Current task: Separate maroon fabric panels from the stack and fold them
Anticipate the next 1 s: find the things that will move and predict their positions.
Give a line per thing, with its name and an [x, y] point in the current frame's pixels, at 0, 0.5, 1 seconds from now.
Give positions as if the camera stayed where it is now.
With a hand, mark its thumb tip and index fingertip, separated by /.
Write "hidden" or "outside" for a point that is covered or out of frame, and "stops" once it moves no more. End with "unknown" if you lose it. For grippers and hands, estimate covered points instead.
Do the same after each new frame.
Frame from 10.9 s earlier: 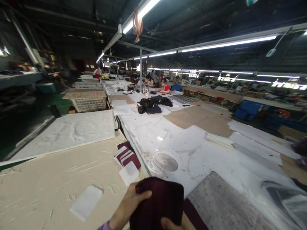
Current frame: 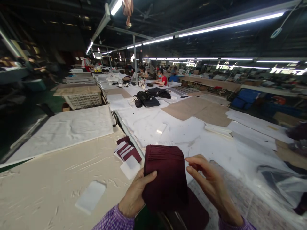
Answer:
left hand: [159, 172]/[160, 165] [157, 179]/[159, 173] [157, 186]/[166, 174]
right hand: [189, 167]/[186, 163] [179, 171]/[179, 149] [177, 178]/[179, 158]

